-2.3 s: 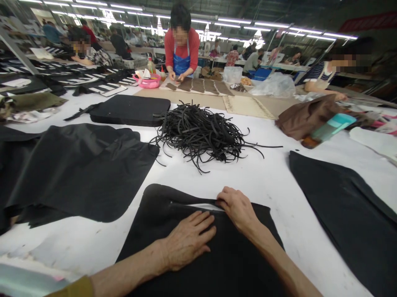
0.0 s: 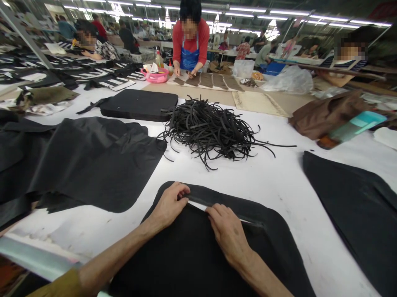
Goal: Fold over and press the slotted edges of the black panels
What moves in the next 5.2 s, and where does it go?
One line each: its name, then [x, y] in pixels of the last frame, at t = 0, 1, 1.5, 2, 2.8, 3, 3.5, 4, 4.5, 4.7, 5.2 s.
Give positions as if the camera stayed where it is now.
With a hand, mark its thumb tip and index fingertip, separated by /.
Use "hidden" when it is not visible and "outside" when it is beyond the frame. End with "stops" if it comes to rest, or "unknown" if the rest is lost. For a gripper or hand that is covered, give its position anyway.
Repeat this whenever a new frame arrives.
black slotted fabric panel: [208, 247] [210, 248] [211, 249] [206, 249] [213, 250] [213, 249] [207, 247] [206, 244] [205, 239] [206, 237] [205, 242]
left hand: [184, 198]/[189, 193] [201, 212]/[202, 216] [199, 220]/[205, 219] [186, 215]/[196, 215] [176, 210]/[189, 207] [174, 209]/[188, 206] [178, 212]/[190, 206] [177, 209]/[187, 203] [165, 209]/[177, 199] [163, 205]/[176, 199] [162, 194]/[174, 190]
right hand: [213, 215]/[207, 218] [216, 214]/[210, 215] [216, 222]/[209, 217] [243, 235]/[232, 225] [264, 232]/[252, 221] [271, 238]/[254, 223] [277, 241]/[257, 224] [196, 215]/[186, 209] [193, 212]/[181, 201] [193, 211]/[179, 198] [192, 215]/[182, 200]

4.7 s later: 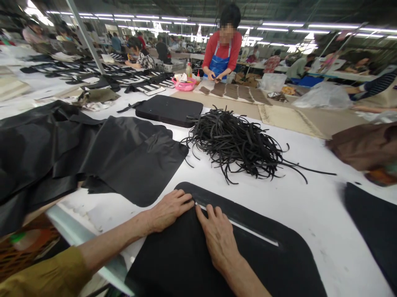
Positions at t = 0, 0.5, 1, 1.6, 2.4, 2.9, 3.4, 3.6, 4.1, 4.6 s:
black slotted fabric panel: [223, 254] [222, 260] [222, 264] [222, 261] [222, 256] [219, 256] stops
left hand: [182, 209]/[195, 206] [183, 198]/[194, 197] [197, 230]/[214, 221] [197, 202]/[204, 206] [201, 203]/[201, 207] [203, 202]/[205, 203] [204, 201]/[204, 205] [205, 200]/[204, 205] [203, 197]/[202, 203] [202, 197]/[203, 198]
right hand: [210, 222]/[197, 206] [209, 226]/[200, 208] [235, 241]/[227, 224] [211, 211]/[208, 212] [210, 203]/[209, 206] [240, 221]/[234, 217] [253, 227]/[250, 230] [254, 225]/[250, 230] stops

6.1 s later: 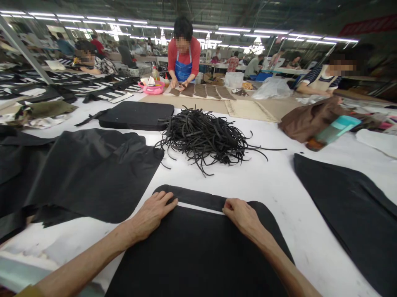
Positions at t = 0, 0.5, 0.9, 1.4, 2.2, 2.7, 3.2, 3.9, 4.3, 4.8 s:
black slotted fabric panel: [200, 249] [205, 250] [204, 249] [208, 248] [210, 250] [210, 248] [210, 247] [212, 249] [208, 246] [211, 245]
left hand: [161, 210]/[179, 202] [203, 224]/[211, 211] [207, 219]/[219, 209] [208, 221]/[221, 208] [215, 223]/[228, 209] [219, 220]/[236, 210] [218, 218]/[237, 211] [217, 218]/[230, 208] [197, 219]/[199, 209] [176, 234]/[189, 218]
right hand: [229, 208]/[228, 213] [229, 207]/[225, 210] [228, 208]/[227, 210] [241, 211]/[241, 214] [244, 213]/[245, 209] [248, 212]/[251, 208] [257, 208]/[257, 207] [246, 206]/[248, 210] [237, 206]/[245, 214] [242, 213]/[243, 218]

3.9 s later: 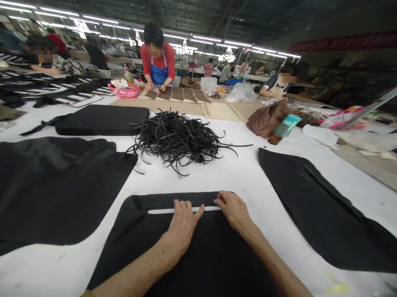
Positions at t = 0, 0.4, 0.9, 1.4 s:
left hand: [190, 217]/[202, 205] [169, 222]/[172, 211] [146, 242]/[160, 222] [157, 248]/[157, 224]
right hand: [217, 200]/[218, 204] [210, 202]/[216, 208] [212, 207]/[213, 212] [148, 209]/[148, 210]

